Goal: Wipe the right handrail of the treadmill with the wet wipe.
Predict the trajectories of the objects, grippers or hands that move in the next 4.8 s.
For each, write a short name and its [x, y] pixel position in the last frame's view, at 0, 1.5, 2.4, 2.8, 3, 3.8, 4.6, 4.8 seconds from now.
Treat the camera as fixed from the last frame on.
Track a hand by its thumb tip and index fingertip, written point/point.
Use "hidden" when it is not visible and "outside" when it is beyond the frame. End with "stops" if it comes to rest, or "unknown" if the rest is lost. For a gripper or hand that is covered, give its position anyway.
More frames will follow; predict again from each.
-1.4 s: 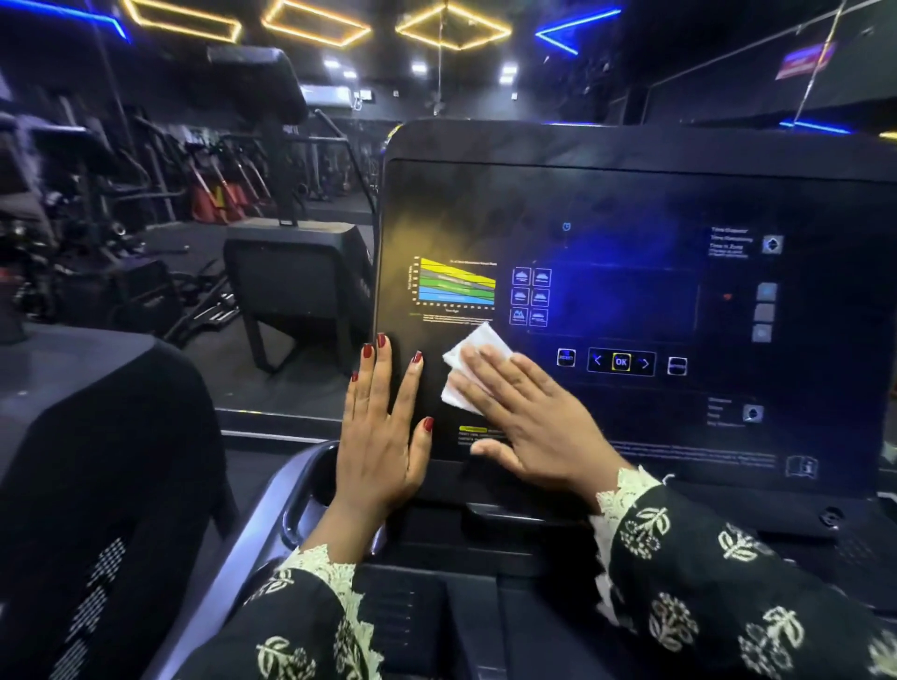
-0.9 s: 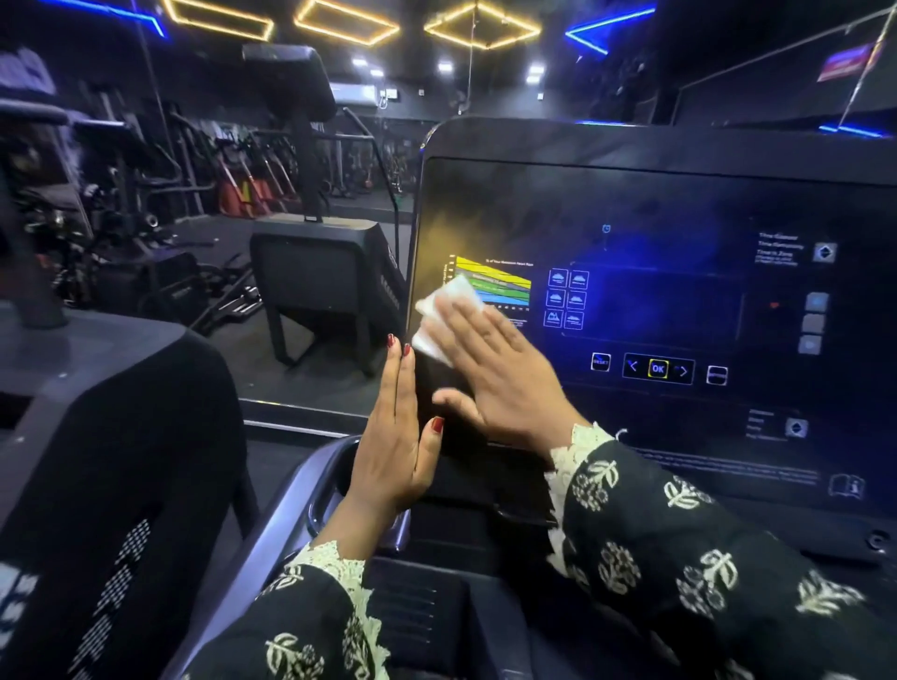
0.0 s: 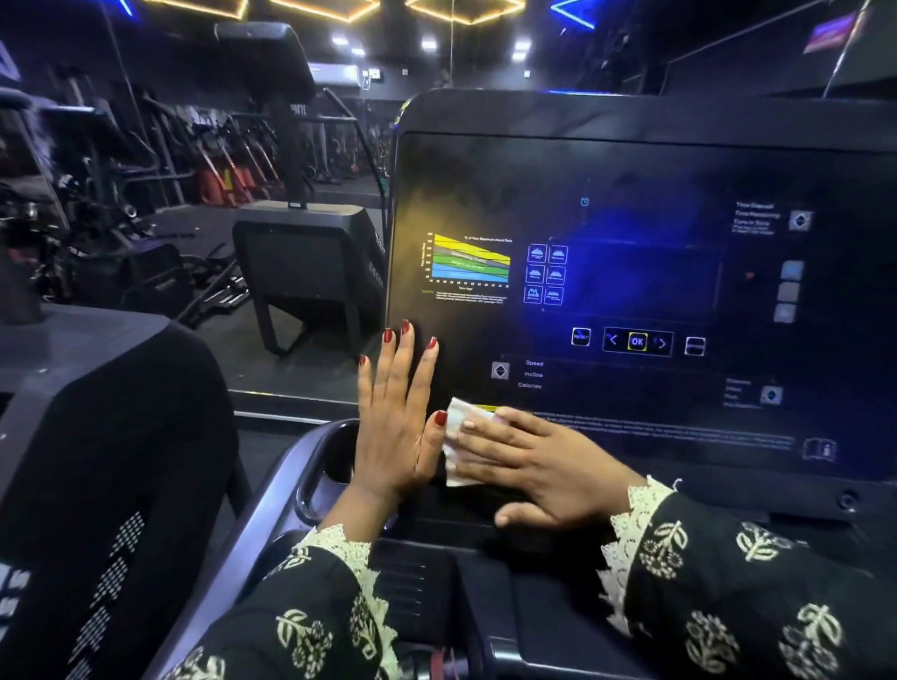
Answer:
white wet wipe: [469, 440] [596, 451] [710, 414] [843, 389] [737, 437] [881, 502] [711, 471] [703, 484]
left hand: [442, 399]/[427, 342] [554, 416]/[556, 359] [621, 441]/[623, 381] [644, 447]/[642, 385] [655, 457]/[653, 391] [660, 465]/[655, 394] [612, 476]/[636, 415] [580, 492]/[602, 441]
right hand: [486, 497]/[454, 437] [623, 517]/[585, 462] [687, 472]/[694, 410] [771, 425]/[814, 376] [702, 495]/[720, 434] [777, 463]/[875, 493] [637, 536]/[676, 469] [631, 524]/[686, 504]

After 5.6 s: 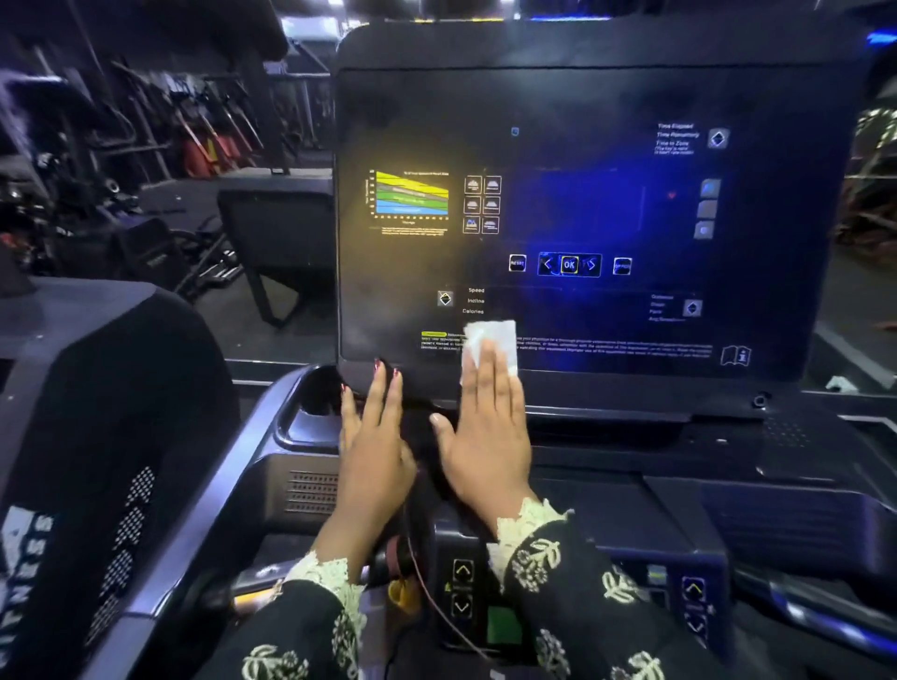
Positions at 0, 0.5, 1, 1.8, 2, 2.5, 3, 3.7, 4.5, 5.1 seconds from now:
white wet wipe: [489, 351] [508, 449] [823, 677] hidden hidden hidden hidden hidden hidden hidden
left hand: [388, 439]/[392, 373] [480, 499]/[503, 448] outside/[817, 649] unknown
right hand: [429, 411]/[468, 349] [514, 473]/[504, 462] outside/[834, 662] unknown

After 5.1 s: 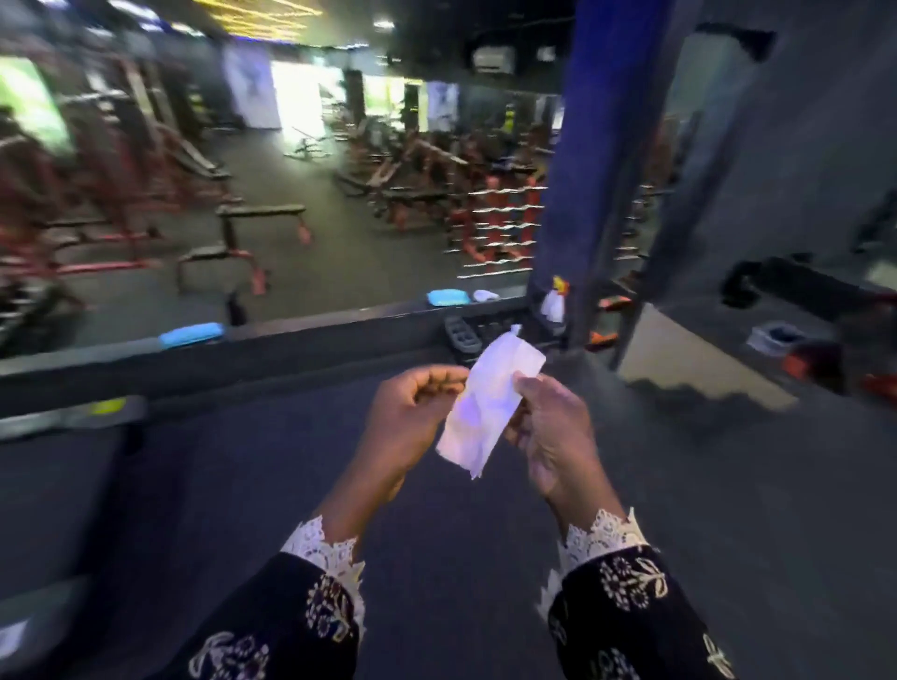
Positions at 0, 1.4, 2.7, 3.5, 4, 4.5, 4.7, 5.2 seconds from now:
white wet wipe: [489, 401] outside outside hidden hidden hidden hidden hidden
left hand: [451, 401]/[470, 379] outside outside unknown
right hand: [509, 383]/[502, 380] outside outside unknown

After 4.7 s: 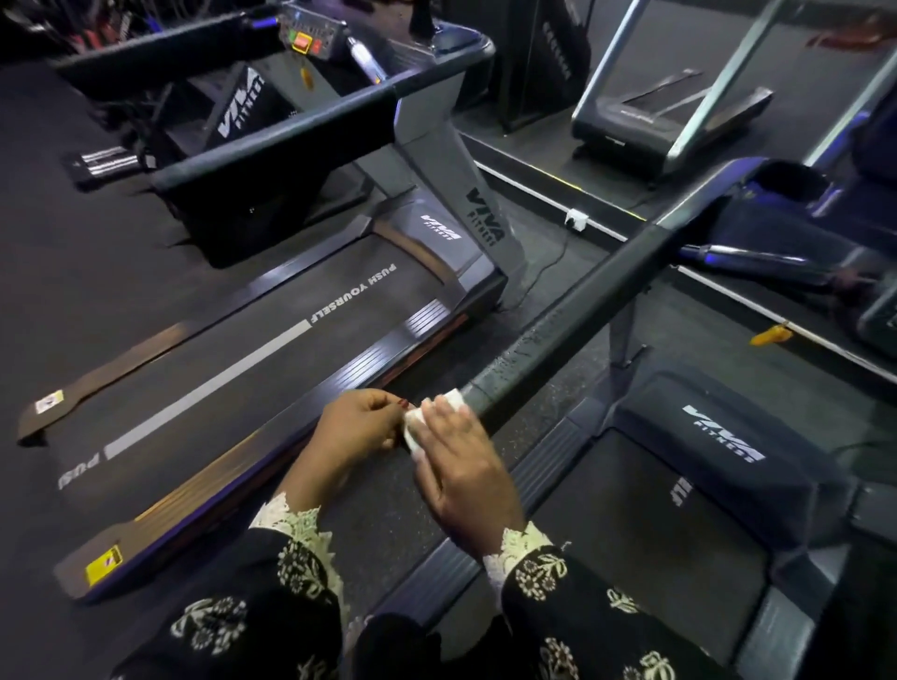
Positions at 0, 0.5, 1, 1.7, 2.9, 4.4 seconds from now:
white wet wipe: [433, 422] [440, 450] [460, 448] [430, 470] [401, 428] [460, 399]
left hand: [406, 410]/[415, 416] [432, 423]/[421, 427] [432, 434]/[417, 424] [430, 435]/[427, 415] [389, 371]/[413, 414] [450, 382]/[472, 400]
right hand: [426, 438]/[422, 405] [380, 466]/[455, 440] [438, 445]/[478, 436] [446, 465]/[442, 442] [393, 418]/[406, 430] [429, 410]/[487, 381]

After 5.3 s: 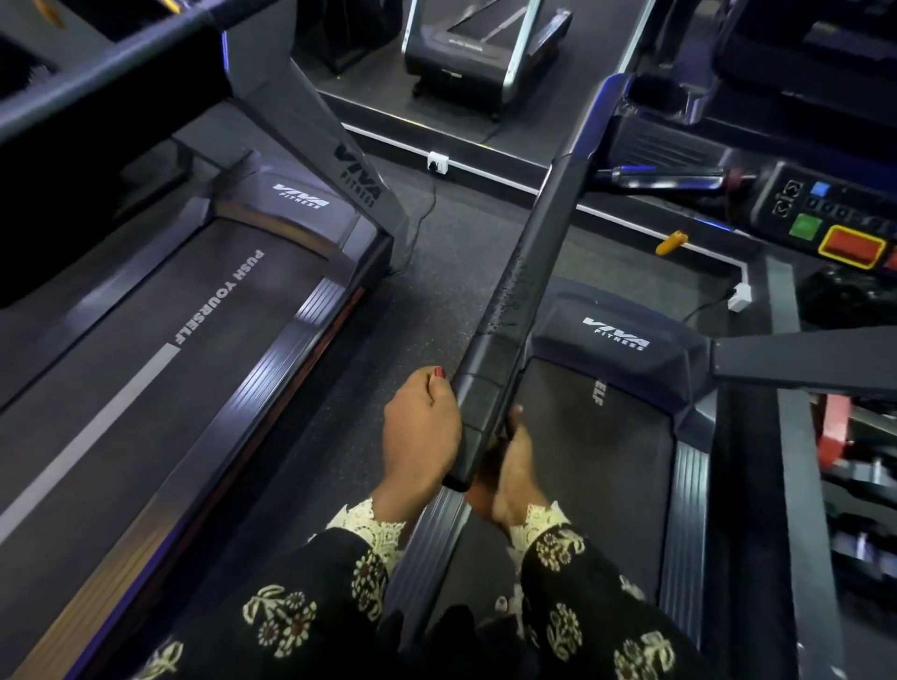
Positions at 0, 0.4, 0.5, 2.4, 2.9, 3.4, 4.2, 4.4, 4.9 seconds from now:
white wet wipe: [501, 398] [508, 398] [511, 388] hidden [467, 340] [504, 312] [537, 326] hidden hidden
left hand: [436, 366]/[451, 393] [437, 366]/[440, 417] [437, 367]/[439, 415] [390, 362]/[433, 383] [443, 323]/[495, 358] [469, 321]/[476, 302] [492, 295]/[493, 317] [494, 294]/[494, 316] [492, 294]/[493, 327]
right hand: [515, 400]/[450, 410] [520, 404]/[482, 398] [520, 391]/[486, 389] unknown

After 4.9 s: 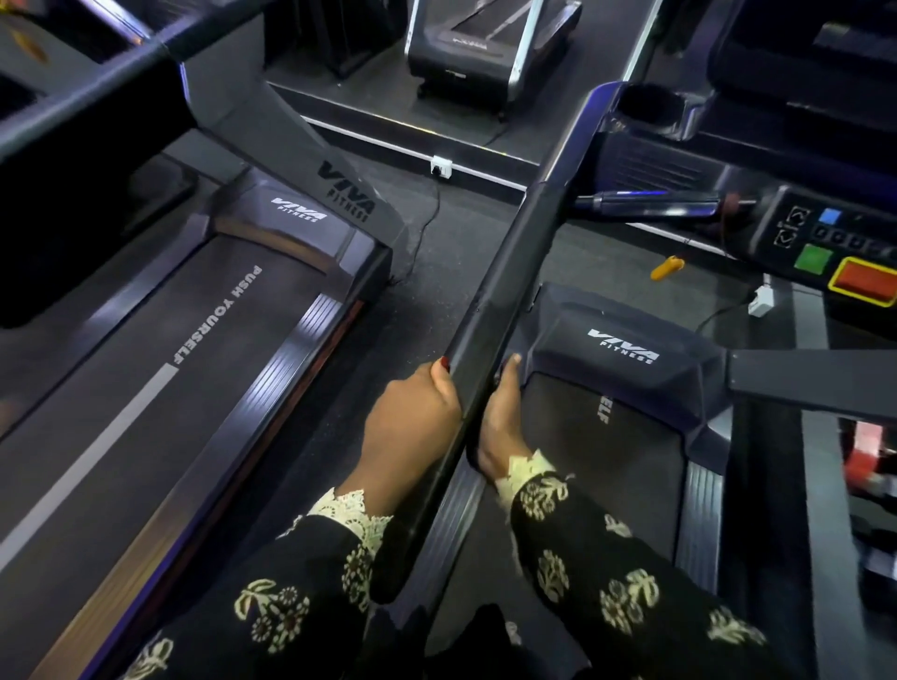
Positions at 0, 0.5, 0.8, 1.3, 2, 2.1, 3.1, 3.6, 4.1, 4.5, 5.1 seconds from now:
white wet wipe: hidden hidden hidden [502, 290] [448, 362] [450, 347] [476, 292] [488, 268] [531, 266] [538, 275] hidden
left hand: [441, 358]/[446, 390] [443, 352]/[443, 396] [452, 337]/[451, 371] [452, 327]/[457, 377] [409, 305]/[439, 345] [386, 303]/[436, 341] [413, 284]/[468, 311] [438, 261]/[497, 289] [462, 250]/[491, 278] [478, 251]/[493, 284] [493, 279]/[492, 288]
right hand: [508, 357]/[459, 361] [521, 341]/[474, 349] [511, 340]/[494, 340] [507, 301]/[495, 273] [447, 359]/[441, 350] [443, 336]/[453, 338] [455, 279]/[483, 276] [471, 295]/[485, 265] [490, 276]/[540, 265] [508, 273]/[540, 270] [534, 315]/[480, 323]

